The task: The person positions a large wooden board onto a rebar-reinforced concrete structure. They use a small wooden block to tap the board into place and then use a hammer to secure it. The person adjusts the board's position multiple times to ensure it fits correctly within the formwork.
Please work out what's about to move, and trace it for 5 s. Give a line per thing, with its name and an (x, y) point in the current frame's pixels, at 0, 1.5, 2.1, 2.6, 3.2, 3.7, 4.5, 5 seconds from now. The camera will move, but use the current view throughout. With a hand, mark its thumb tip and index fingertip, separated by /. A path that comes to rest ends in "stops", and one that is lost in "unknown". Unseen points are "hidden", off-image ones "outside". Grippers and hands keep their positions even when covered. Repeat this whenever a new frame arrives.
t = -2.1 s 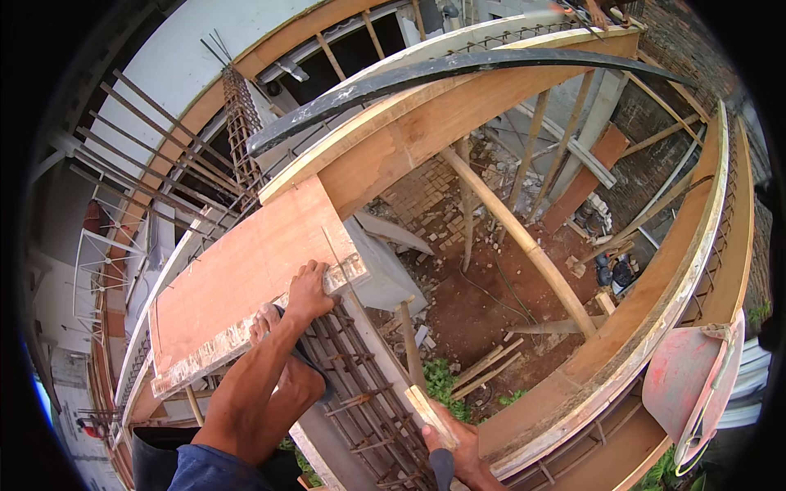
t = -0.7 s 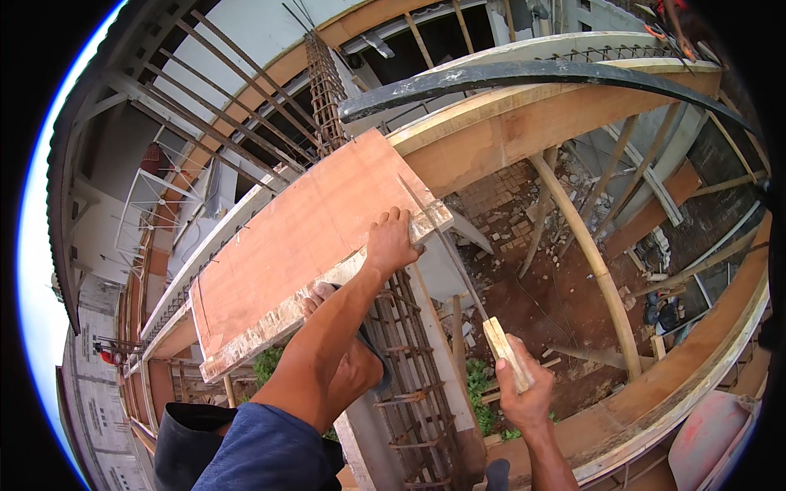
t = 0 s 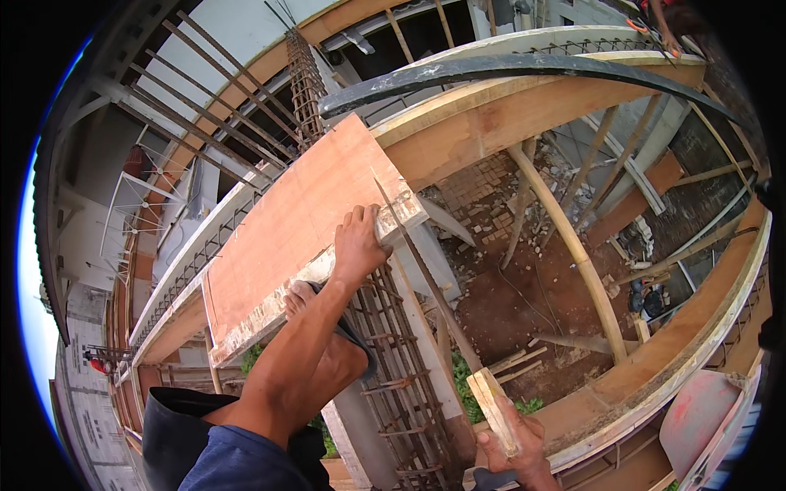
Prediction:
plywood board with timber edge: (307, 236) (292, 257) (305, 254) (316, 254) (305, 253) (314, 247) (302, 239) (309, 245)
hand saw with wooden handle: (452, 322) (442, 326) (445, 342) (441, 330) (428, 284) (426, 283) (421, 278) (430, 315)
left hand: (388, 245)/(376, 210) (395, 283)/(389, 252) (403, 287)/(392, 256) (402, 285)/(391, 255) (399, 282)/(390, 249) (400, 284)/(390, 253) (394, 283)/(384, 252) (398, 278)/(383, 252)
right hand: (482, 437)/(494, 401) (470, 409)/(475, 386) (471, 423)/(478, 402) (467, 406)/(477, 380) (460, 356)/(464, 339) (452, 370)/(459, 352) (442, 355)/(454, 333) (455, 395)/(463, 378)

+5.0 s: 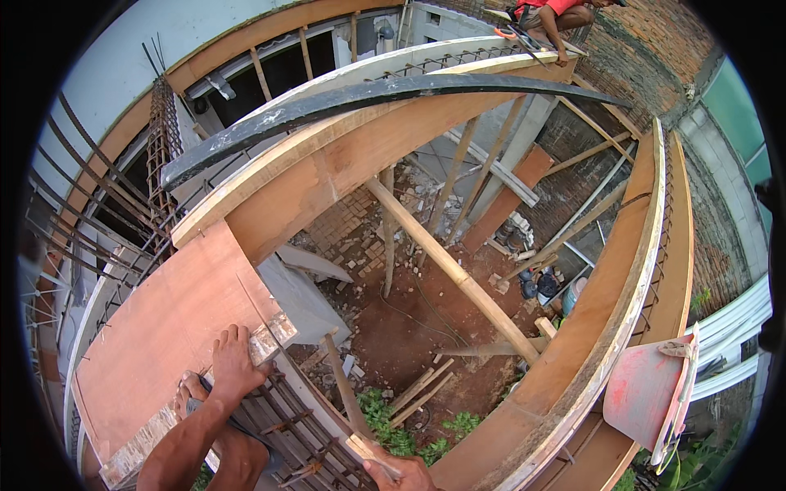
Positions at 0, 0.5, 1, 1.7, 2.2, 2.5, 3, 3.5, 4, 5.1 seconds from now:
hand saw with wooden handle: (312, 395) (318, 389) (317, 406) (318, 399) (338, 421) (325, 404) (316, 390) (316, 397) (323, 405) (329, 388)
right hand: (369, 468)/(370, 447) (364, 455)/(364, 439) (376, 483)/(369, 469) (373, 474)/(373, 453) (391, 473)/(392, 453) (371, 470)/(373, 440) (367, 456)/(366, 431) (371, 480)/(369, 449) (385, 478)/(381, 456) (408, 460)/(409, 438)

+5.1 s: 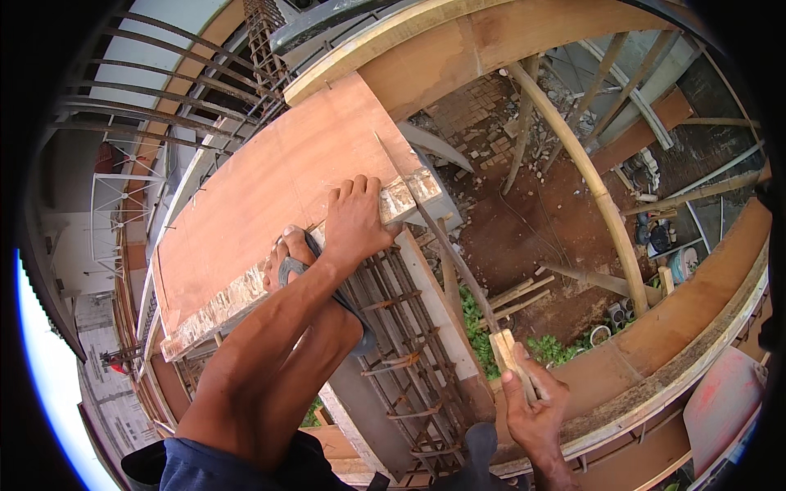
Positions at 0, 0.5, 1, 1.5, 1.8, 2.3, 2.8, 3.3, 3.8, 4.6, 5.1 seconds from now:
plywood board with timber edge: (285, 206) (267, 214) (277, 212) (274, 213) (276, 210) (274, 211) (269, 212) (281, 207) (273, 211) (267, 211) (280, 190)
hand saw with wooden handle: (462, 270) (442, 279) (458, 307) (450, 273) (441, 281) (447, 278) (459, 271) (466, 254) (462, 275) (443, 292) (451, 291)
right hand: (523, 380)/(534, 352) (474, 370)/(482, 350) (492, 417)/(506, 387) (494, 368)/(501, 348) (477, 378)/(484, 356) (476, 371)/(483, 351) (496, 368)/(502, 353) (511, 383)/(516, 368) (505, 377)/(513, 353) (466, 384)/(476, 369) (484, 417)/(488, 394)

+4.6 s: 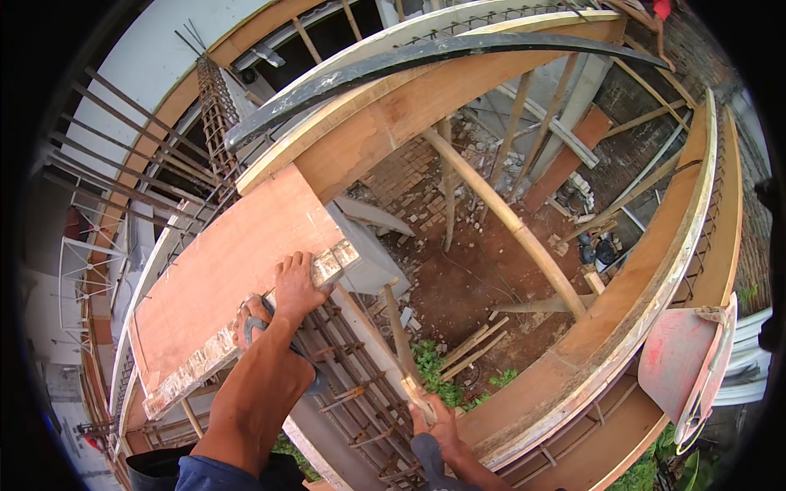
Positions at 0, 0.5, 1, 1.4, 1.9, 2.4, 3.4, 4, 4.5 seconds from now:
plywood board with timber edge: (231, 282) (240, 265) (232, 285) (234, 281) (237, 276) (242, 282) (242, 277) (237, 286) (241, 279)
hand saw with wooden handle: (375, 334) (373, 326) (368, 318) (371, 325) (388, 323) (372, 324) (394, 346) (385, 315) (401, 306)
right hand: (409, 405)/(416, 392) (423, 422)/(423, 404) (403, 393)/(410, 381) (414, 388)/(417, 362) (437, 369)/(439, 353) (412, 393)/(418, 381) (445, 430)/(452, 412) (426, 384)/(429, 372) (444, 386)/(450, 375)

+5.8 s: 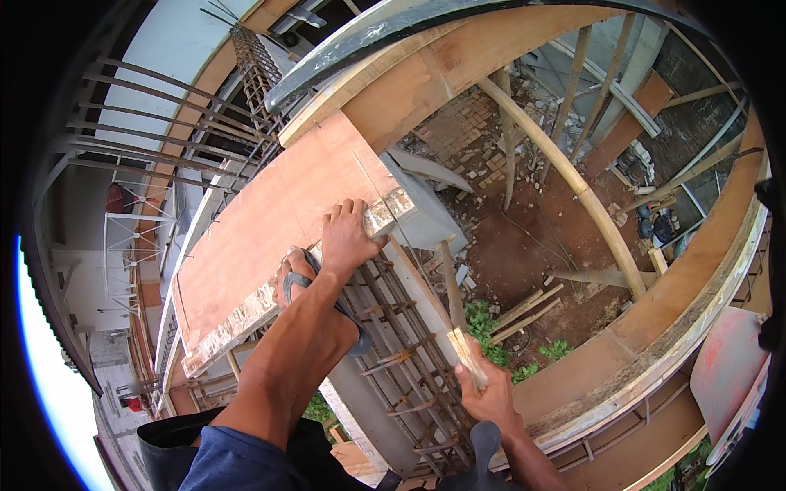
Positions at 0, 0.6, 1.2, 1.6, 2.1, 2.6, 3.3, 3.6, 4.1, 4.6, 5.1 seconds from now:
plywood board with timber edge: (280, 237) (279, 235) (287, 232) (303, 203) (305, 202) (304, 197) (311, 189) (307, 197) (268, 231) (269, 237) (265, 238)
hand saw with wooden handle: (426, 282) (447, 292) (451, 285) (440, 273) (656, 386) (610, 399) (649, 425) stops
claw hammer: hidden hidden hidden hidden hidden hidden (726, 388) (742, 404) hidden (546, 270) (477, 216)
left hand: (383, 237)/(364, 208) (381, 239)/(364, 209) (375, 245)/(360, 209) (359, 235)/(351, 204) (363, 231)/(355, 197) (360, 230)/(354, 195) (342, 246)/(345, 206) (280, 254)/(284, 229) (294, 280)/(297, 254) (338, 267)/(327, 238) (339, 264)/(327, 235)
right hand: (459, 363)/(467, 333) (491, 380)/(503, 340) (529, 369)/(531, 337) (467, 363)/(488, 305) (590, 475)/(620, 469) (524, 472)/(558, 462) (737, 371)/(729, 371) (745, 393)/(737, 402) unknown

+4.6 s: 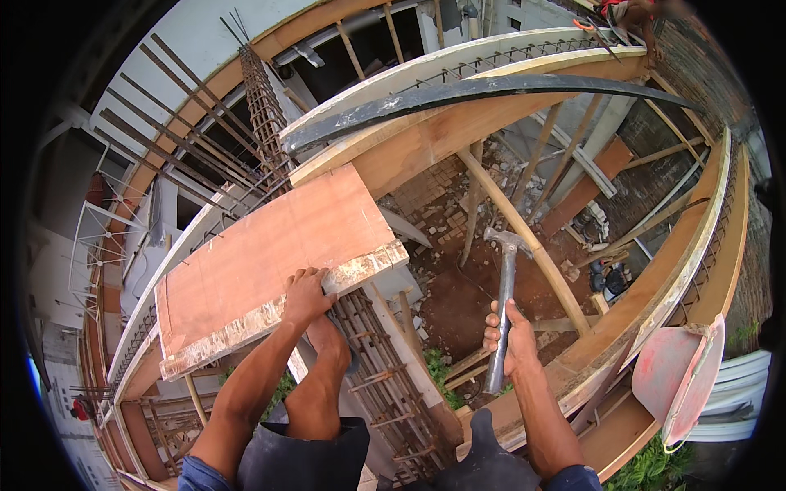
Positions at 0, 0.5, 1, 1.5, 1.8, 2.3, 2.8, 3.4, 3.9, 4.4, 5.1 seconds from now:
plywood board with timber edge: (276, 264) (273, 264) (278, 259) (275, 262) (273, 266) (271, 271) (275, 270) (287, 255) (295, 246) stops
claw hammer: (505, 304) (459, 264) (460, 128) (444, 265) (366, 87) (436, 265) (401, 219) (398, 288) (588, 240) (551, 224) (436, 286)
left hand: (334, 298)/(326, 272) (336, 295)/(327, 270) (344, 300)/(337, 270) (346, 304)/(339, 279) (346, 304)/(339, 278) (346, 306)/(338, 283) (345, 308)/(338, 285) (322, 303)/(317, 285) (319, 301)/(316, 285) stops
right hand: (510, 297)/(493, 305) (456, 276)/(463, 288) (427, 162)/(433, 176) (438, 276)/(459, 293) (322, 120)/(341, 128) (414, 265)/(434, 269) (381, 221)/(391, 222) (405, 278)/(403, 287) (568, 216)/(572, 227) (539, 214)/(529, 234) (415, 289)/(423, 302)

